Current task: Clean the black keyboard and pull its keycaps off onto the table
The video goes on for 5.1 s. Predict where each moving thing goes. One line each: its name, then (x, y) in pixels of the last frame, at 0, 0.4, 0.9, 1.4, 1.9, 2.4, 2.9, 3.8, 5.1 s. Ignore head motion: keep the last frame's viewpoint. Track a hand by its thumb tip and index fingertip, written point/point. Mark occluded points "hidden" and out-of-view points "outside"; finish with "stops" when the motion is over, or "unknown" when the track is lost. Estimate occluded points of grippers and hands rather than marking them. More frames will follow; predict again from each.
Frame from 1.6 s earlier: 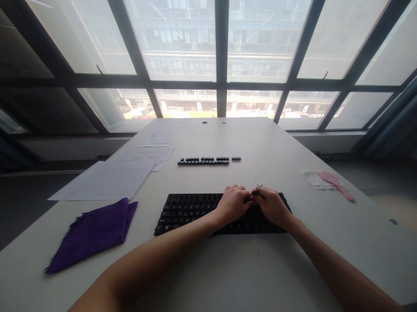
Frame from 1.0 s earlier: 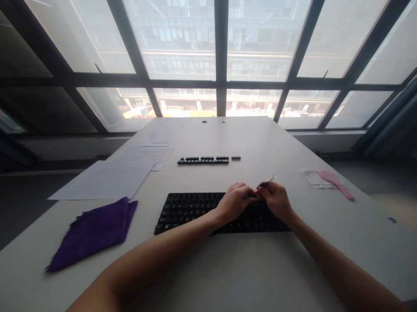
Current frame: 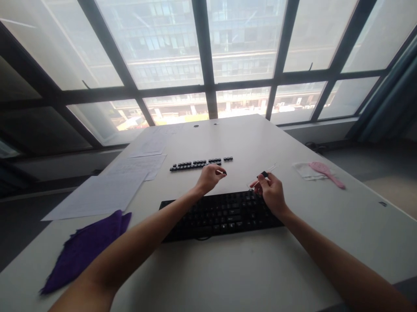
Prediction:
wire keycap puller with black handle: (264, 175) (262, 176) (262, 176) (255, 182) (252, 184) (251, 186) (253, 185) (255, 182) (258, 180)
black keycap: (224, 174) (225, 166) stops
left hand: (226, 175)/(227, 174) (227, 168)/(229, 168) (226, 163)/(227, 161) (236, 180)/(242, 180) (242, 195)/(250, 195) (251, 202)/(249, 199) (249, 200)/(251, 198) (249, 194)/(252, 190) (248, 192)/(250, 189)
right hand: (259, 174)/(259, 181) (257, 175)/(257, 182) (257, 176)/(257, 184) (252, 185)/(253, 191) (249, 189)/(250, 194) (250, 190)/(249, 195) (250, 189)/(251, 194) (251, 184)/(252, 188) (253, 182)/(255, 188)

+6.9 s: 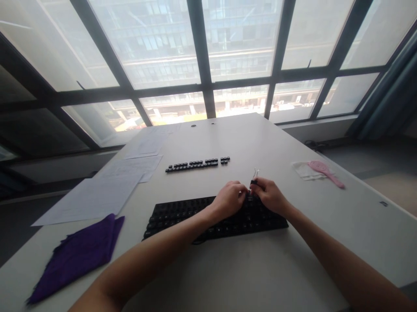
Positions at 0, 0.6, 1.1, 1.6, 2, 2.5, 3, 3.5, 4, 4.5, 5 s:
wire keycap puller with black handle: (253, 182) (247, 190) (255, 181) (258, 179) (261, 176) (258, 178) (257, 179) (257, 179) (264, 174) (258, 182) (263, 186)
black keycap: hidden hidden hidden (248, 194) (240, 182) (231, 168) (230, 162) stops
left hand: (244, 192)/(249, 193) (252, 203)/(251, 199) (252, 198)/(251, 195) (250, 196)/(255, 194) (243, 184)/(244, 178) (234, 169)/(234, 170) (232, 162)/(231, 162) (230, 162)/(230, 161) (240, 175)/(242, 173) (251, 190)/(256, 194) (260, 201)/(258, 198)
right hand: (250, 186)/(252, 193) (249, 192)/(250, 198) (251, 184)/(253, 189) (253, 180)/(254, 185) (256, 176)/(257, 182) (252, 180)/(254, 186) (252, 180)/(253, 187) (252, 180)/(253, 186) (260, 176)/(261, 181) (256, 187)/(257, 191) (262, 190)/(261, 195)

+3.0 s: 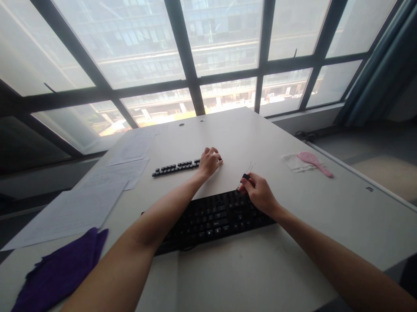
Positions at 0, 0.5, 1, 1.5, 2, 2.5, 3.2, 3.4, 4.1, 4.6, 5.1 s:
wire keycap puller with black handle: (246, 177) (246, 176) (252, 171) (248, 180) (253, 183) (259, 180) (260, 176) (263, 174) (271, 170) (268, 171) (267, 171)
black keycap: hidden hidden hidden hidden hidden (242, 196) (243, 194) (245, 195) (227, 169) (224, 158) (221, 158)
left hand: (221, 160)/(221, 161) (219, 161)/(220, 160) (230, 174)/(232, 171) (241, 188)/(246, 191) (250, 199)/(249, 196) (252, 194)/(253, 190) (251, 193)/(257, 191) (252, 192)/(255, 190) (230, 168)/(230, 168) (226, 159)/(225, 159) (224, 159)/(225, 159)
right hand: (241, 178)/(243, 185) (240, 178)/(243, 185) (248, 174)/(250, 178) (245, 185)/(247, 189) (251, 187)/(251, 193) (254, 182)/(255, 187) (256, 178)/(258, 183) (258, 175)/(260, 181) (267, 170)/(268, 177) (263, 172)/(265, 179) (263, 172)/(265, 179)

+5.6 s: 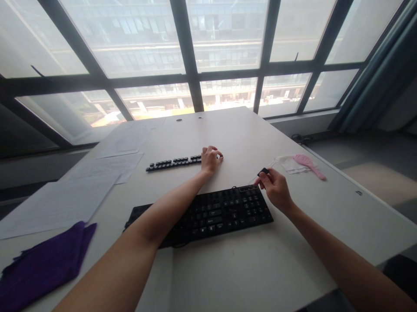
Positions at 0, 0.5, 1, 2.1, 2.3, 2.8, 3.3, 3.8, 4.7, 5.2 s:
wire keycap puller with black handle: (263, 172) (263, 173) (255, 178) (256, 180) (258, 177) (261, 174) stops
black keycap: hidden hidden hidden hidden (246, 190) (248, 186) (252, 188) (255, 189) (225, 156) (224, 155)
left hand: (222, 157)/(222, 156) (223, 156)/(222, 153) (244, 182)/(250, 184) (253, 196)/(253, 193) (254, 194)/(254, 191) (250, 188)/(252, 183) (253, 189)/(256, 188) (257, 192)/(258, 189) (227, 157)/(227, 157) (226, 157)/(226, 156)
right hand: (259, 172)/(261, 179) (259, 175)/(260, 181) (253, 183)/(252, 187) (253, 182)/(253, 188) (254, 180)/(255, 185) (257, 176)/(258, 178) (258, 175)/(259, 182) (259, 174)/(260, 178) stops

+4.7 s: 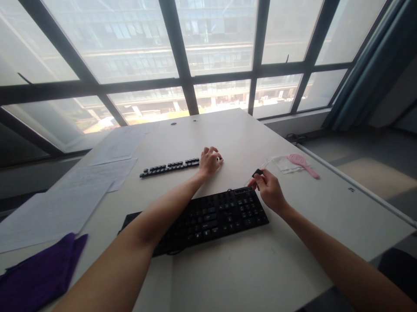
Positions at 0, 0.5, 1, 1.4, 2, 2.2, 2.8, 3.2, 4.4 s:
wire keycap puller with black handle: (257, 172) (257, 173) (255, 176) (252, 181) (251, 184) (254, 180) (260, 173) stops
black keycap: hidden hidden hidden hidden hidden hidden (247, 185) (249, 187) (222, 157)
left hand: (222, 160)/(222, 160) (221, 159)/(221, 158) (230, 162)/(233, 161) (242, 183)/(249, 183) (247, 193)/(249, 193) (255, 200)/(251, 194) (251, 188)/(251, 180) (252, 188)/(254, 185) (223, 158)/(224, 158)
right hand: (254, 173)/(255, 180) (253, 174)/(255, 180) (252, 179)/(253, 184) (252, 185)/(250, 188) (253, 188)/(251, 193) (254, 182)/(254, 187) (256, 175)/(256, 177) stops

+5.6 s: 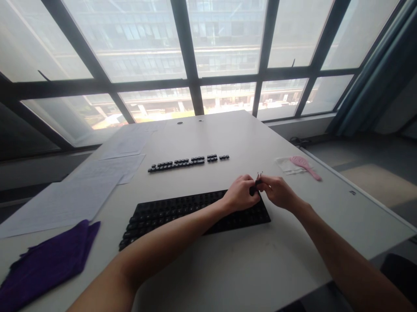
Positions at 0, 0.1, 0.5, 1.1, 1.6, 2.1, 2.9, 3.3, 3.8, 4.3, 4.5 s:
wire keycap puller with black handle: (259, 181) (260, 179) (263, 182) (263, 175) (263, 182) (271, 169) (265, 170) (270, 167) (266, 170) (264, 170) (262, 171)
black keycap: hidden hidden hidden hidden hidden (261, 183) (255, 183) (237, 165) (233, 157) stops
left hand: (257, 193)/(260, 192) (261, 195)/(260, 192) (262, 196)/(260, 192) (262, 195)/(261, 190) (257, 179)/(259, 189) (259, 191)/(262, 187) (258, 187)/(261, 184) (238, 167)/(241, 164) (234, 158)/(235, 158) stops
right hand: (262, 185)/(260, 189) (263, 183)/(260, 187) (264, 186)/(259, 190) (261, 180)/(261, 183) (262, 188)/(258, 191) (266, 174)/(266, 177) (261, 171)/(262, 174) (265, 168)/(265, 172) (263, 169)/(262, 174) (260, 172)/(261, 176) (260, 172)/(260, 177)

